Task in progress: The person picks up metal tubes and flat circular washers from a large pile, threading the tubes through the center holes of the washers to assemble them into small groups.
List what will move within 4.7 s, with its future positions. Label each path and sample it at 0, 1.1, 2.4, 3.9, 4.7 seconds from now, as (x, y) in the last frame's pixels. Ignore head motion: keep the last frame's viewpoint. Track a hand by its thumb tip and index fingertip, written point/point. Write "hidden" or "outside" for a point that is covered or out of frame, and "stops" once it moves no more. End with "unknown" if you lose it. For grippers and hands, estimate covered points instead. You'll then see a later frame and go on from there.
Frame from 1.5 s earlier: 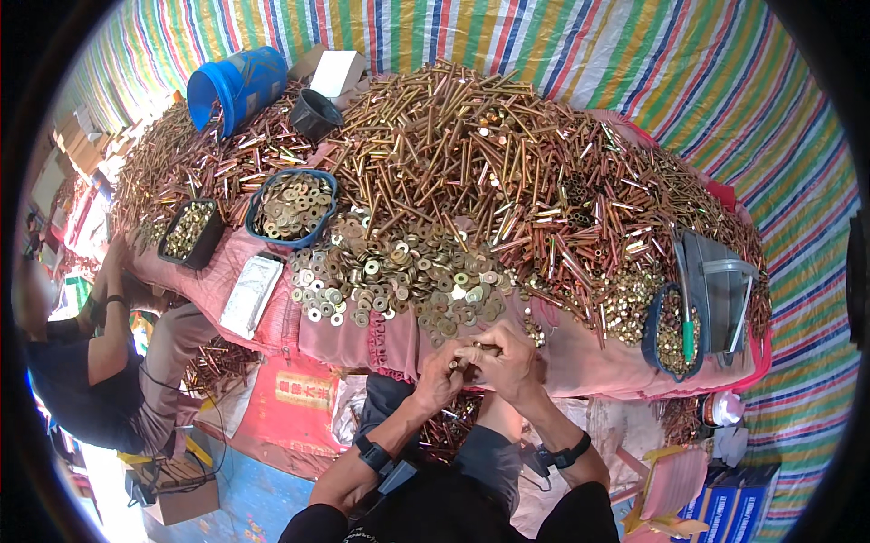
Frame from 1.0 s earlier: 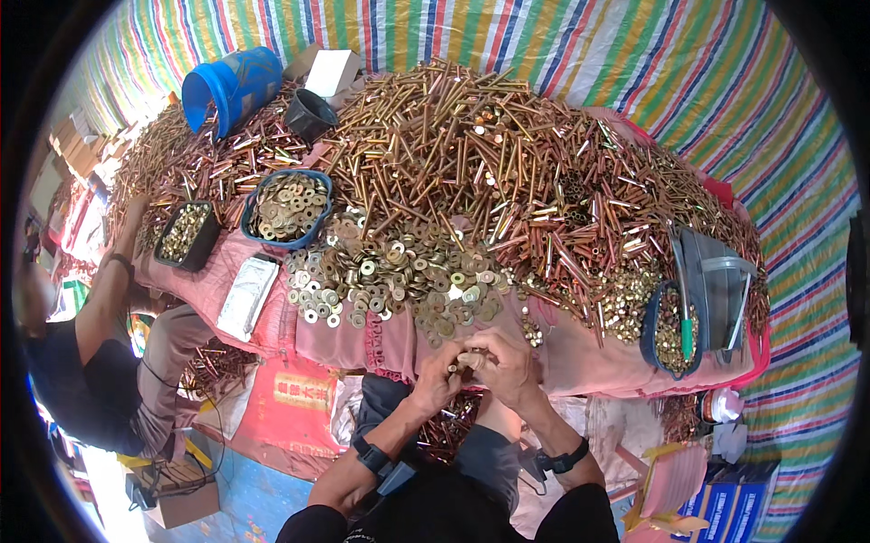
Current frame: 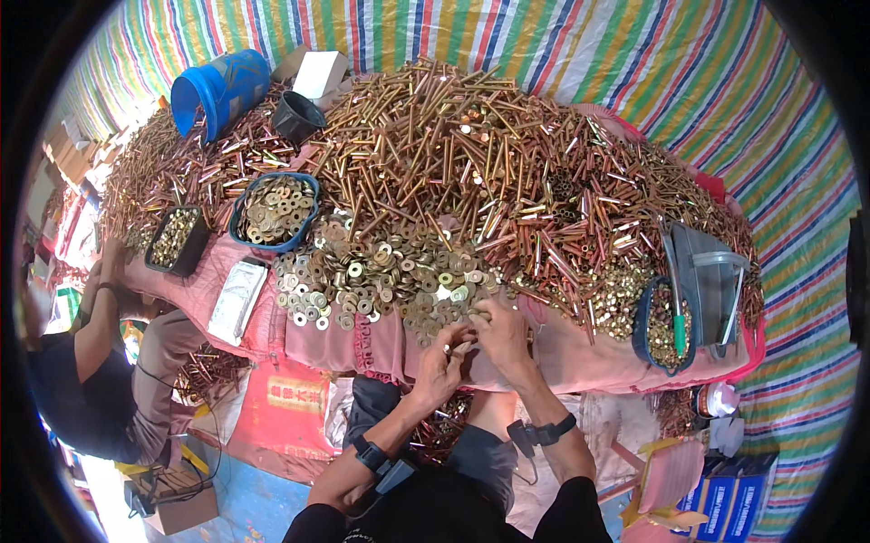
flat round washer: (476, 314) (457, 346) (460, 341) (461, 340) hidden
left hand: (463, 345)/(467, 325) (456, 357)/(444, 315) (459, 355)/(462, 332) (460, 353)/(461, 342) (457, 355)/(451, 330)
right hand: (475, 314)/(480, 305) (459, 344)/(459, 340) (464, 334)/(471, 303) (472, 330)/(500, 287) (450, 348)/(449, 326)

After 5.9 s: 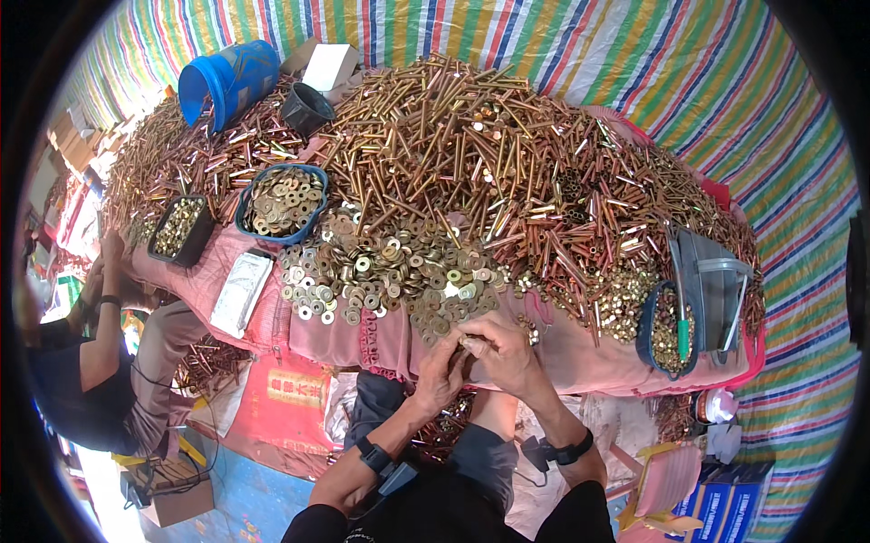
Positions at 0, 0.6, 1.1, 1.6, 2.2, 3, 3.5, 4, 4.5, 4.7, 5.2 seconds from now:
left hand: (464, 353)/(463, 327) (463, 356)/(466, 336) (464, 355)/(467, 337) (466, 353)/(467, 337) (467, 354)/(470, 334) (466, 357)/(471, 342) (463, 357)/(468, 344) stops
right hand: (469, 344)/(463, 325) (465, 347)/(459, 333) (467, 348)/(467, 332) (465, 345)/(465, 332) (484, 345)/(473, 328) (467, 347)/(473, 336) (462, 347)/(481, 345) (462, 347)/(473, 342) (458, 347)/(472, 339) (454, 350)/(472, 342) (456, 353)/(464, 336)

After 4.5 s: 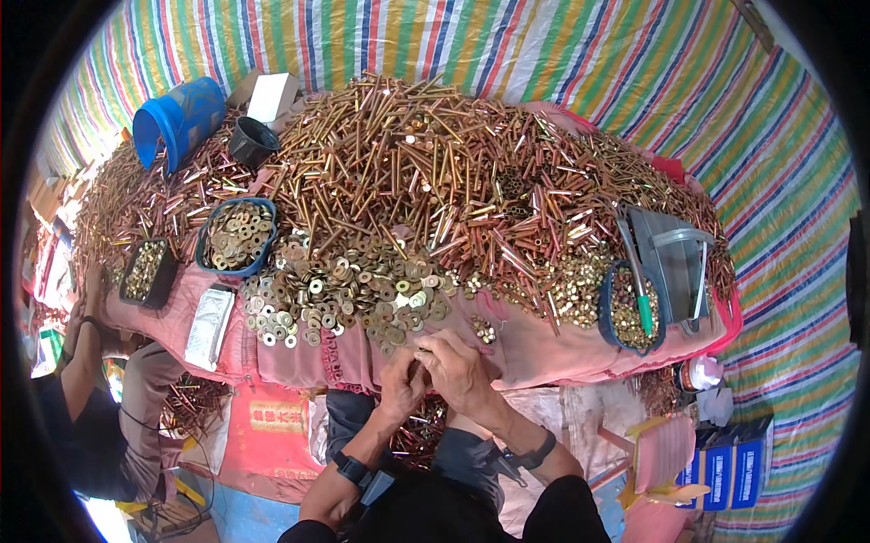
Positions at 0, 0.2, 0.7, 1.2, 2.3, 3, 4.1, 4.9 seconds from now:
brass bolt with tube sleeve: (416, 361) (418, 356) (416, 356) (414, 358) (434, 368) hidden hidden hidden
small brass hex nut: (426, 350) (425, 349) (420, 349) (423, 353) (441, 361) hidden hidden hidden
left hand: (419, 362)/(423, 352) (421, 363)/(424, 352) (418, 363)/(424, 351) (414, 359)/(416, 358) (442, 383)/(436, 377) (412, 376)/(409, 371) (416, 372)/(411, 371) (329, 145)/(299, 155)
right hand: (414, 354)/(426, 344) (412, 357)/(428, 347) (414, 360)/(419, 343) (409, 365)/(414, 342) (423, 368)/(437, 363) (480, 286)/(483, 286) (409, 216)/(429, 215) (416, 368)/(420, 365)

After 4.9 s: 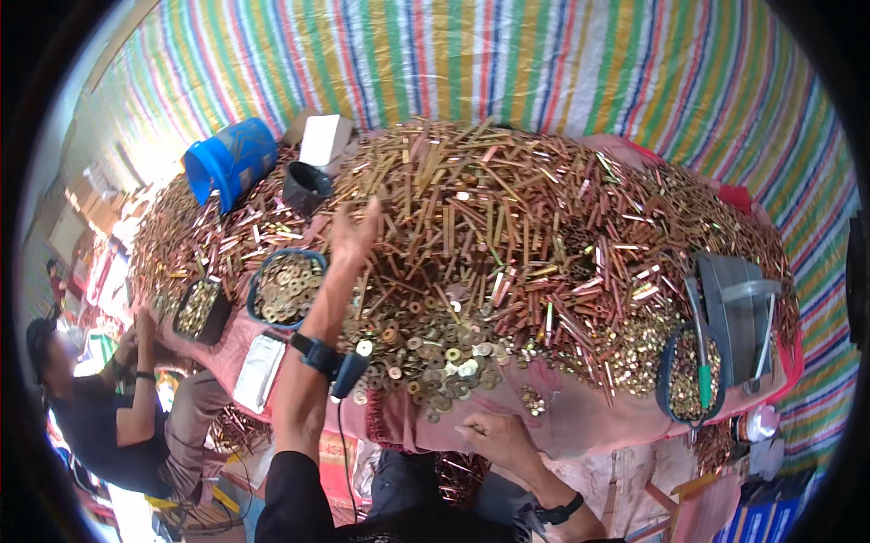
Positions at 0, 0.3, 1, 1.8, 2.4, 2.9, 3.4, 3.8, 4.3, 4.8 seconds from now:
bunch of long brass bolts: hidden hidden (387, 247) (406, 255) (423, 266) (397, 283) (373, 292) (364, 301) (382, 319) (448, 372)
left hand: (378, 199)/(351, 206) (397, 197)/(373, 183) (406, 267)/(392, 241) (408, 272)/(383, 218) (435, 280)/(438, 255) (414, 277)/(400, 263) (391, 276)/(374, 264) (371, 277)/(358, 272) (371, 281)/(362, 279) (452, 339)/(441, 326)
right hand: (460, 432)/(466, 428) (456, 434)/(463, 433) (458, 433)/(465, 431) (458, 429)/(467, 428) (458, 426)/(466, 424) (462, 416)/(469, 408) (448, 442)/(450, 426) (462, 405)/(471, 392) (432, 346)/(432, 335) (473, 385)/(472, 378)

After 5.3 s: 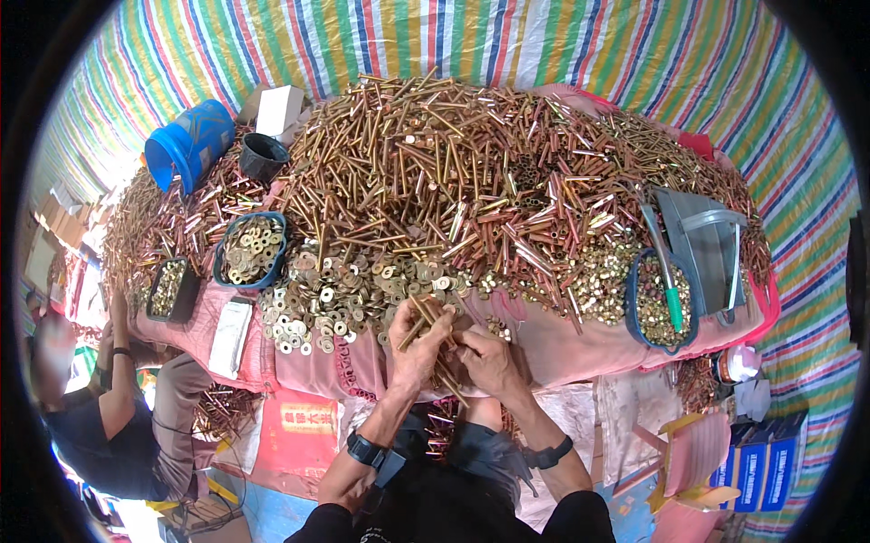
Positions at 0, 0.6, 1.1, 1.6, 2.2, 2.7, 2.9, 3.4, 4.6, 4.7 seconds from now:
bunch of long brass bolts: (434, 337) (444, 335) (429, 312) (430, 321) (432, 320) (432, 316) (445, 330) (449, 333) (464, 337) (465, 332)
left hand: (448, 315)/(436, 305) (462, 337)/(442, 314) (445, 296)/(430, 284) (433, 297)/(419, 292) (436, 299)/(420, 291) (439, 303)/(424, 289) (454, 313)/(440, 299) (474, 327)/(449, 309) (480, 339)/(457, 300) (480, 338)/(464, 303)
right hand: (463, 349)/(456, 336) (452, 354)/(455, 313) (447, 362)/(462, 299) (457, 363)/(460, 343) (447, 366)/(458, 339) (467, 361)/(475, 349) (458, 356)/(466, 342) (463, 356)/(467, 350) (474, 317)/(473, 310) (476, 307)/(475, 303)

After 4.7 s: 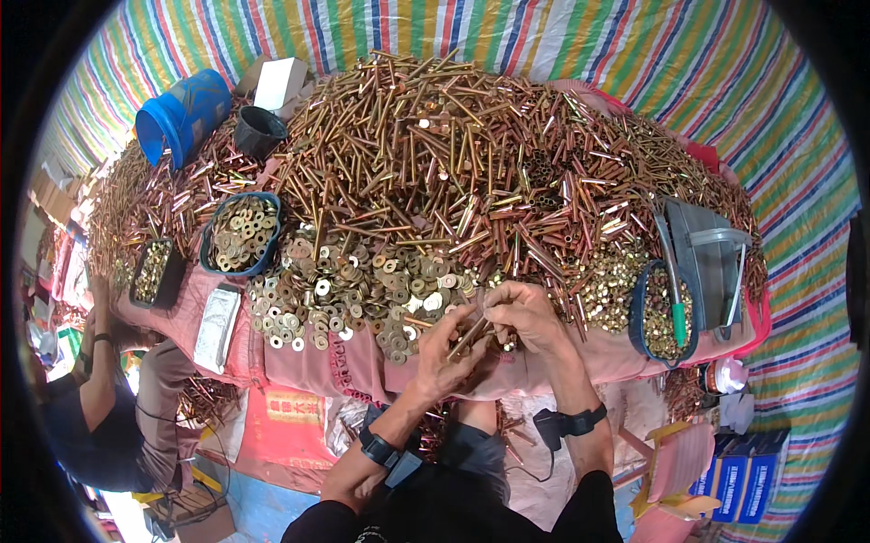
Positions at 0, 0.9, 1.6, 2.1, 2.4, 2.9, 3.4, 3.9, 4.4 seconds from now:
bunch of long brass bolts: (470, 335) (453, 336) (448, 326) (447, 322) (462, 316) (465, 314) (470, 320) (474, 323) (490, 323)
left hand: (484, 341)/(471, 305) (466, 323)/(458, 314) (465, 321)/(448, 305) (469, 343)/(435, 297) (463, 347)/(451, 295) (468, 338)/(450, 290) (423, 334)/(438, 287) (419, 306)/(423, 297) (423, 331)/(431, 309)
right hand: (484, 310)/(483, 305) (473, 337)/(470, 315) (437, 355)/(456, 308) (446, 340)/(457, 315) (453, 323)/(458, 310) (445, 336)/(462, 306) (439, 335)/(452, 312) (443, 341)/(453, 316) (457, 335)/(458, 317)

